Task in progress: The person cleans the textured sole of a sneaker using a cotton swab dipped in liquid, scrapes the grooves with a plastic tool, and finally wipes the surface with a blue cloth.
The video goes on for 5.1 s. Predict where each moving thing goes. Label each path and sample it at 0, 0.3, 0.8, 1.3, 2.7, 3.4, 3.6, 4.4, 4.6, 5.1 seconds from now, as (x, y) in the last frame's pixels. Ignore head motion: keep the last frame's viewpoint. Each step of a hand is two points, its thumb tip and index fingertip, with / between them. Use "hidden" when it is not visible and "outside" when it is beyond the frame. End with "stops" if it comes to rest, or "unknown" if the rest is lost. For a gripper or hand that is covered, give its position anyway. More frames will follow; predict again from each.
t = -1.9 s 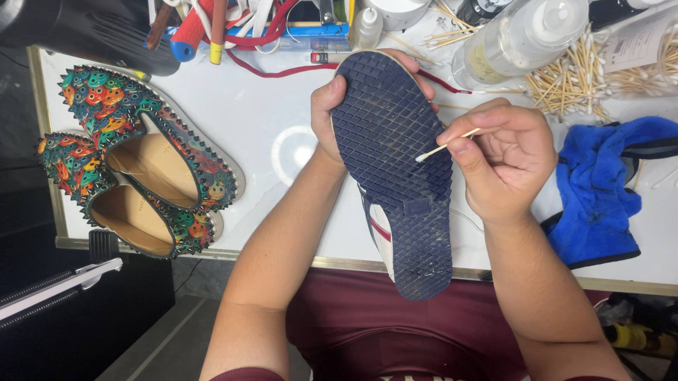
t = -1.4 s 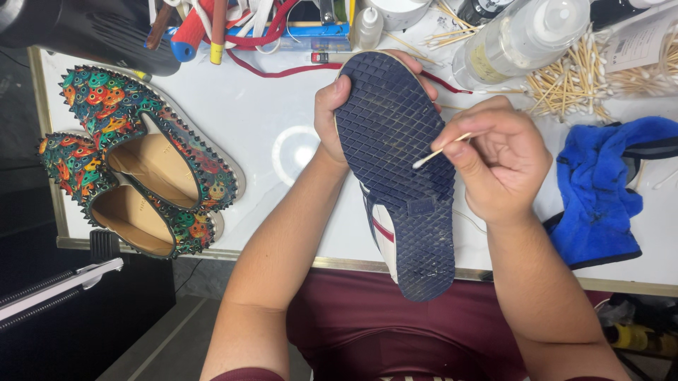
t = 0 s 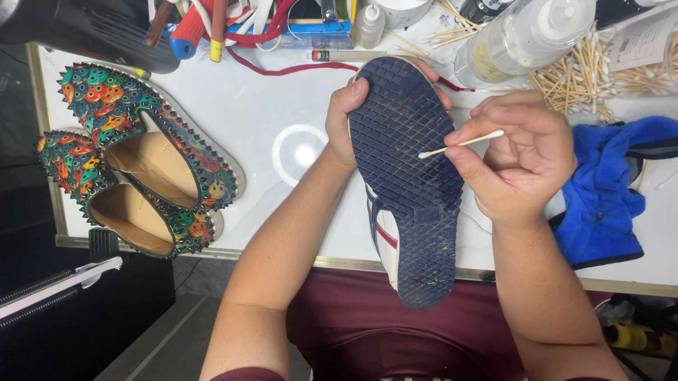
wooden cotton swab: (461, 144) (465, 157) (456, 170) (457, 171) (435, 164) (437, 166) (469, 183) (448, 173) (534, 150) (625, 57)
left hand: (358, 83)/(429, 82) (360, 83)/(430, 83) (365, 84)/(430, 85) (373, 89)/(437, 89) (375, 93)/(436, 93) (378, 91)/(440, 87) stops
right hand: (454, 149)/(499, 112) (444, 158)/(464, 145) (438, 165)/(460, 169) (445, 164)/(465, 172) (415, 160)/(447, 173) (422, 162)/(443, 173) (456, 173)/(473, 186) (431, 167)/(456, 180) (517, 137)/(536, 156) (617, 61)/(626, 82)

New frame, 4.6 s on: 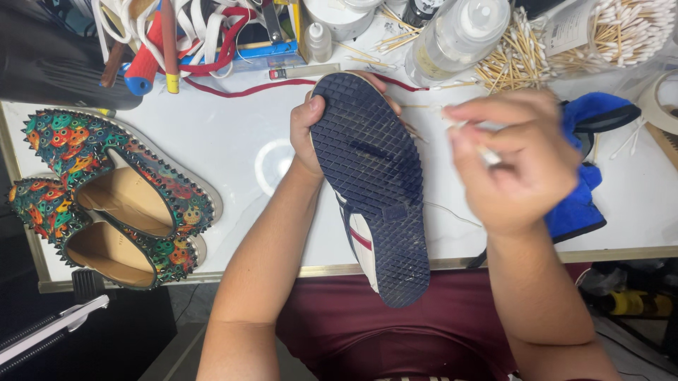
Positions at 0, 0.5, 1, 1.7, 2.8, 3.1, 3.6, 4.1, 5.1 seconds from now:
wooden cotton swab: (468, 135) (530, 44) (537, 43) hidden hidden hidden hidden hidden hidden
wooden cotton swab: (420, 106) (420, 106) (420, 106) (420, 106) (491, 131) (570, 16) outside outside outside
right hand: (452, 126)/(470, 141) (524, 48)/(535, 65) (524, 29)/(539, 62) (505, 98)/(519, 90) (488, 133)/(493, 114) (520, 40)/(535, 2) (483, 32)/outside (483, 31)/outside (477, 27)/outside

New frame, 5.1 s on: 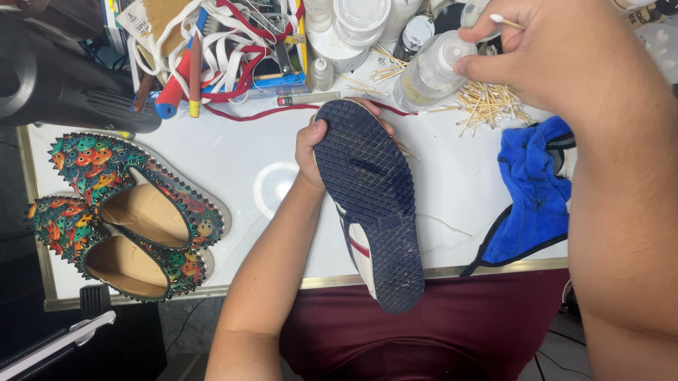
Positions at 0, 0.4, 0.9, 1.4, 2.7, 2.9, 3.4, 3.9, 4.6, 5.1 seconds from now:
wooden cotton swab: (511, 23) (508, 18) (503, 27) (514, 60) (400, 186) (386, 180) (376, 173) (383, 175) (392, 179) (390, 161)
right hand: (460, 68)/(472, 35) (462, 68)/(474, 35) (463, 69)/(476, 33) (510, 67)/(522, 58) (403, 190)/(401, 179) (394, 188)/(392, 175) (388, 182)/(383, 170) (391, 183)/(389, 174) (397, 182)/(394, 175) (401, 162)/(393, 155)

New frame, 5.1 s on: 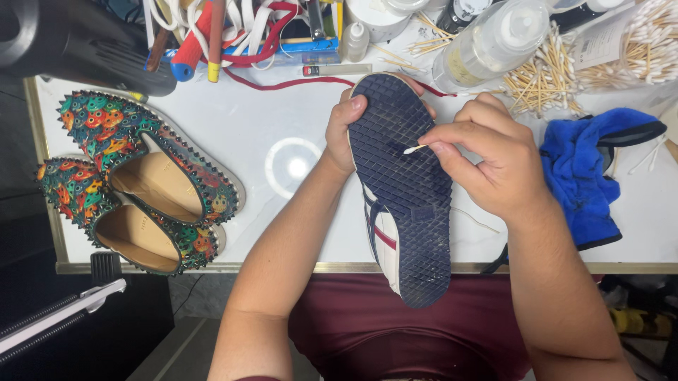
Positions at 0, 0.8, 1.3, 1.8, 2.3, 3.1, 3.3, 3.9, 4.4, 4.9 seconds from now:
wooden cotton swab: (426, 145) (412, 135) (423, 142) (434, 169) (412, 157) (425, 154) (421, 164) (431, 173) (421, 170) (425, 175)
right hand: (433, 145)/(426, 138) (420, 134)/(416, 126) (429, 146)/(429, 135) (435, 174)/(437, 165) (418, 159)/(418, 151) (429, 156)/(430, 148) (427, 164)/(427, 155) (430, 173)/(434, 166) (422, 172)/(425, 165) (427, 179)/(429, 172)

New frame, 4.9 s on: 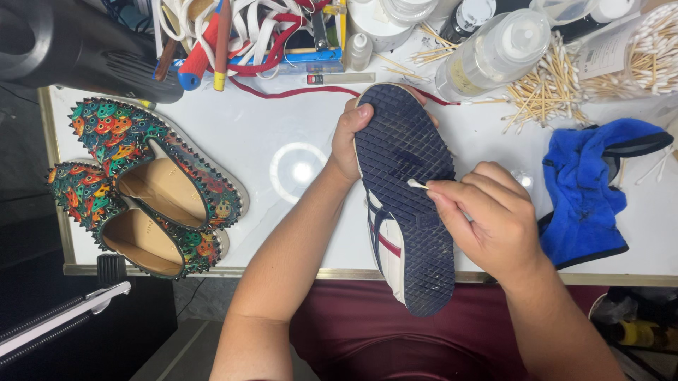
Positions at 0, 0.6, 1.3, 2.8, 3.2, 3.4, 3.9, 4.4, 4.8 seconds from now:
wooden cotton swab: (429, 187) (449, 207) (454, 215) (577, 45) (454, 197) (451, 187) (444, 182) (451, 185) (418, 174)
left hand: (368, 109)/(421, 103) (366, 112)/(420, 106) (356, 103)/(413, 96) (354, 94)/(413, 90) stops
right hand: (431, 192)/(432, 185) (455, 212)/(455, 201) (457, 223)/(458, 206) (587, 49)/(589, 45) (455, 203)/(457, 194) (451, 193)/(449, 185) (445, 185)/(442, 179) (452, 190)/(450, 180) (425, 180)/(421, 172)

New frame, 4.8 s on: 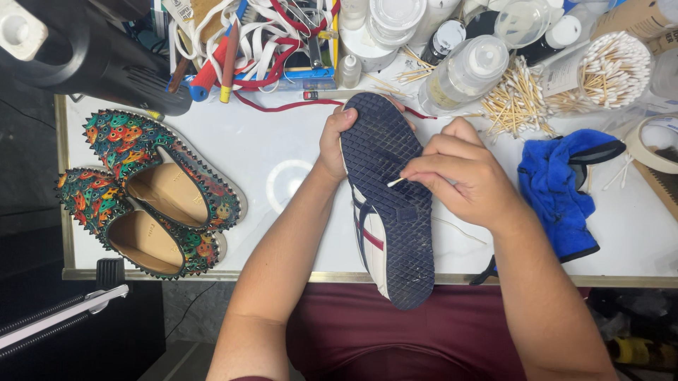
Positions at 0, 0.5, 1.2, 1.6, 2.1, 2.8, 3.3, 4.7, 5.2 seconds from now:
wooden cotton swab: (406, 177) (399, 177) (421, 194) (405, 190) (405, 189) (417, 203) (408, 203) (416, 232) (409, 230)
right hand: (412, 182)/(408, 175) (407, 177)/(403, 173) (420, 194)/(419, 187) (410, 193)/(406, 185) (413, 190)/(408, 184) (423, 202)/(418, 195) (413, 202)/(409, 197) (418, 234)/(419, 227) (411, 236)/(410, 227)

